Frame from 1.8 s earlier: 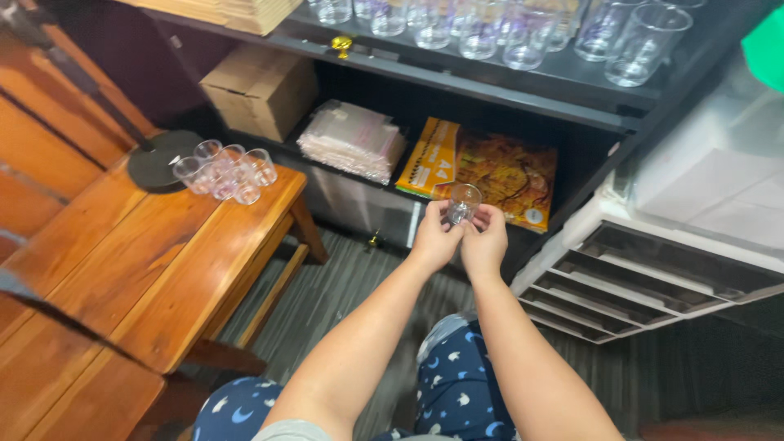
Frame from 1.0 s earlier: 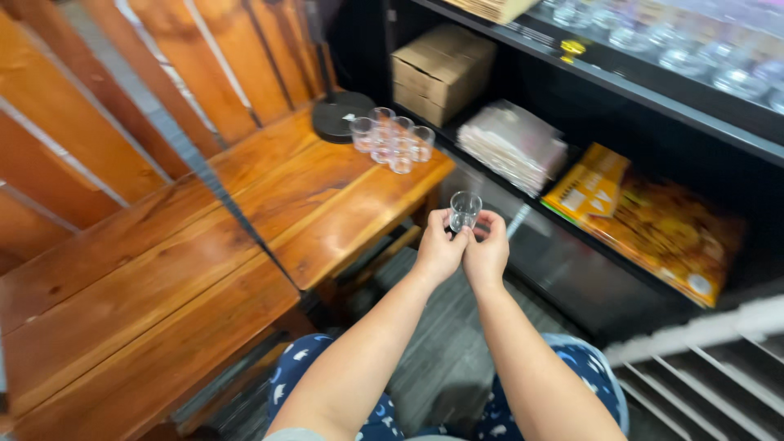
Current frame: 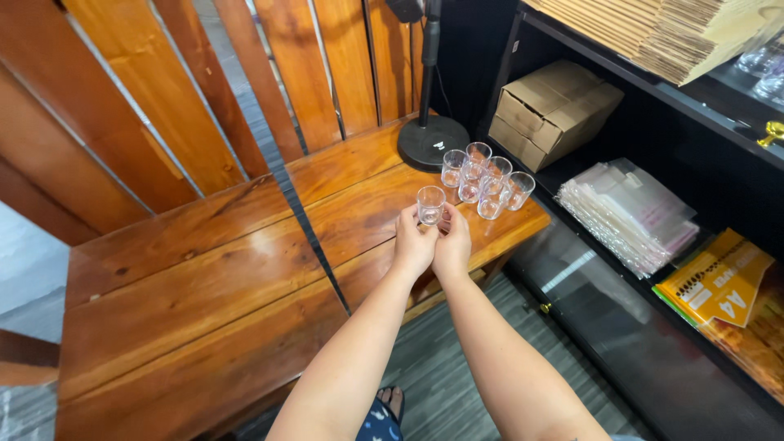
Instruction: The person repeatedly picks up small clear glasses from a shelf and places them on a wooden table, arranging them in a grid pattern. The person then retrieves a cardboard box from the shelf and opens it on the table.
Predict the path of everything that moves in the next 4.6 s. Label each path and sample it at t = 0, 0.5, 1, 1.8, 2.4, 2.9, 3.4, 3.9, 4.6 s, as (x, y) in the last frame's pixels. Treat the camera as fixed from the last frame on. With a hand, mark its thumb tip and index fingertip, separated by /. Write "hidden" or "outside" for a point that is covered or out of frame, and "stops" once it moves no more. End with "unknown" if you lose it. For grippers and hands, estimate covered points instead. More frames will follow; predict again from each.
small clear glass: (430, 206) (433, 185) (431, 185) (432, 176) stops
left hand: (434, 228)/(419, 206) (437, 207)/(422, 185) (436, 211)/(415, 187) (437, 209)/(424, 187) (437, 210)/(425, 186) (438, 215)/(428, 194) (535, 249)/(531, 227) (774, 305)/(779, 265) outside
right hand: (432, 229)/(445, 203) (434, 208)/(446, 180) (431, 211)/(437, 195) (430, 210)/(436, 183) (433, 211)/(436, 182) (431, 222)/(434, 198) (527, 260)/(539, 227) outside outside

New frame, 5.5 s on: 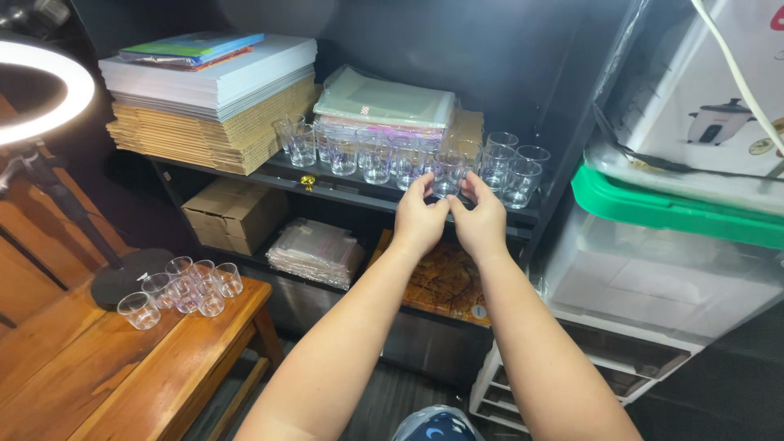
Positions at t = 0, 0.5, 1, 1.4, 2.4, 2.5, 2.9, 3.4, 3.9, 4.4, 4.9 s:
small clear glass: (447, 175) (448, 176) (448, 178) (447, 179) (314, 238) (291, 252) (211, 299) (169, 321) (169, 317) stops
left hand: (447, 201)/(431, 176) (447, 203)/(431, 175) (445, 205)/(431, 175) (445, 211)/(433, 179) (322, 278)/(298, 244) (299, 291)/(275, 261) (224, 332)/(196, 307) (182, 344)/(156, 327) (186, 337)/(163, 324) stops
right hand: (450, 199)/(470, 175) (450, 196)/(469, 173) (450, 195)/(466, 177) (450, 197)/(464, 177) (315, 256)/(336, 229) (293, 270)/(310, 245) (213, 314)/(230, 290) (176, 334)/(189, 311) (180, 333)/(190, 307) (181, 337)/(187, 310) (189, 336)/(192, 308)

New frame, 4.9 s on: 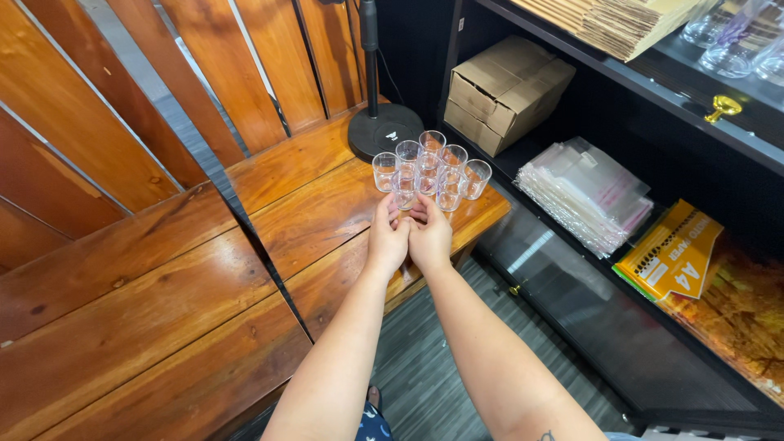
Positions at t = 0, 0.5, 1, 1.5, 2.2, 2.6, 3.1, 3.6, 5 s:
left hand: (405, 222)/(391, 194) (405, 222)/(392, 196) (411, 224)/(396, 202) (483, 257)/(479, 233) (717, 351)/(719, 322) outside outside outside outside
right hand: (409, 219)/(421, 193) (408, 220)/(424, 193) (415, 223)/(426, 198) (478, 256)/(488, 231) (687, 327)/(712, 305) outside outside outside outside

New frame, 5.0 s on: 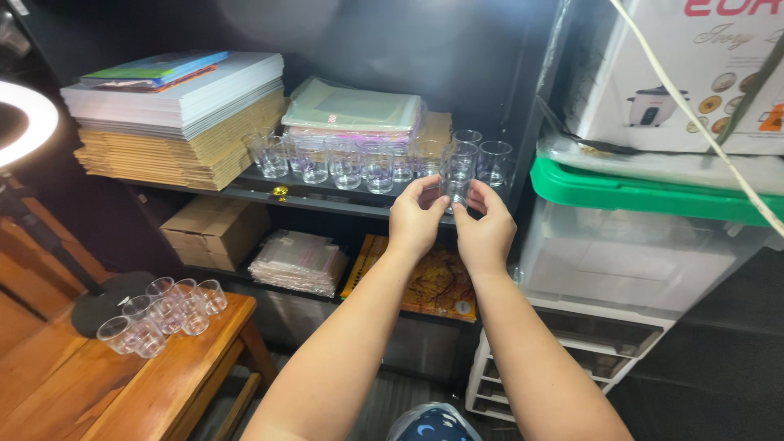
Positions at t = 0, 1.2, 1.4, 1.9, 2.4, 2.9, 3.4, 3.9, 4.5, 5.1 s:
small clear glass: (457, 181) (210, 300) (182, 323) (169, 345) stops
left hand: (447, 198)/(439, 176) (219, 315)/(198, 300) (192, 339)/(169, 328) (181, 356)/(160, 346) (187, 355)/(160, 346) (188, 353)/(165, 351) (191, 356)/(165, 350) (189, 358)/(163, 353) (209, 363)/(206, 353) (326, 292)/(331, 277)
right hand: (455, 205)/(475, 182) (227, 315)/(235, 288) (197, 338)/(206, 310) (180, 367)/(187, 329) (183, 366)/(191, 327) (185, 365)/(199, 329) (188, 366)/(203, 330) (187, 366)/(204, 331) (244, 374)/(244, 356) (330, 300)/(333, 276)

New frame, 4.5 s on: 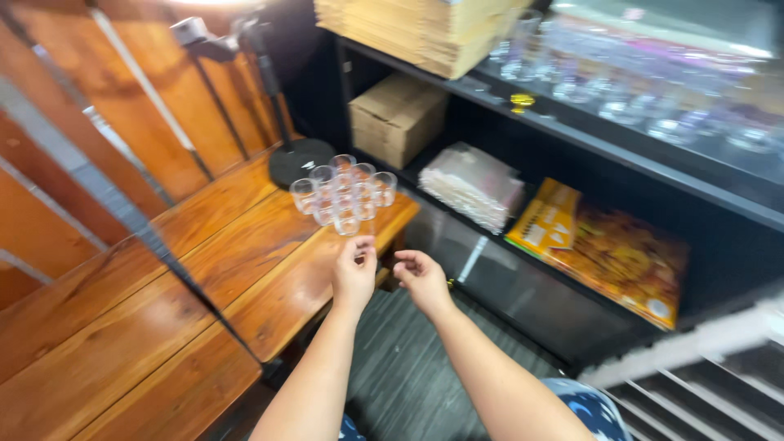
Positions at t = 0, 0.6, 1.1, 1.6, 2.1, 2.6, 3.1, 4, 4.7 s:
small clear glass: (673, 118) (673, 118) (673, 118) (673, 118) (675, 110) (677, 111) (678, 114) (458, 193) (400, 209)
left hand: (372, 250)/(371, 239) (523, 231)/(535, 216) (652, 183)/(659, 160) (653, 147)/(639, 116) (663, 139)/(645, 106) (668, 143)/(647, 105) (669, 152)/(648, 111) (462, 229)/(441, 195) (406, 234)/(389, 209)
right hand: (394, 270)/(396, 254) (523, 240)/(535, 216) (646, 184)/(664, 162) (694, 144)/(734, 124) (672, 134)/(714, 111) (668, 137)/(697, 114) (666, 141)/(695, 118) (458, 212)/(472, 190) (404, 225)/(413, 207)

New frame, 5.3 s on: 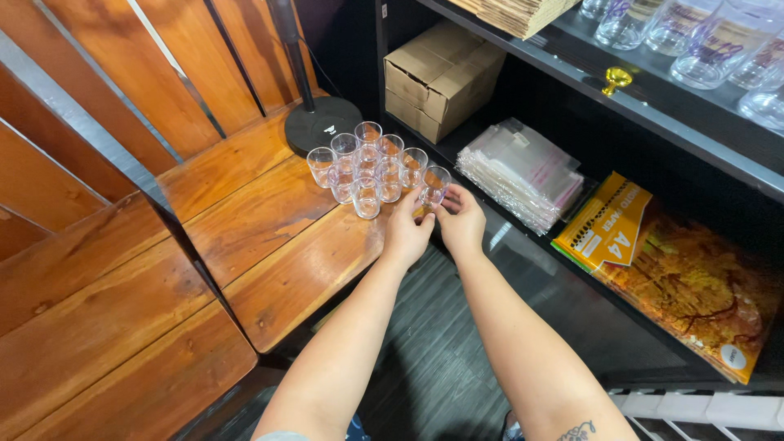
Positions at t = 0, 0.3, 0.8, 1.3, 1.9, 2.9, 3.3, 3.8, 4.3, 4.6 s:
left hand: (435, 215)/(421, 187) (433, 216)/(418, 186) (432, 219)/(415, 188) (430, 223)/(415, 196) (524, 259)/(522, 232) (739, 228)/(766, 183) (732, 168)/(730, 115) (757, 135)/(728, 74) outside/(760, 65) outside/(764, 67)
right hand: (432, 205)/(445, 185) (431, 207)/(446, 182) (430, 214)/(447, 185) (439, 223)/(456, 201) (510, 247)/(521, 225) (755, 203)/(776, 179) outside outside (774, 120)/outside (770, 123)/outside

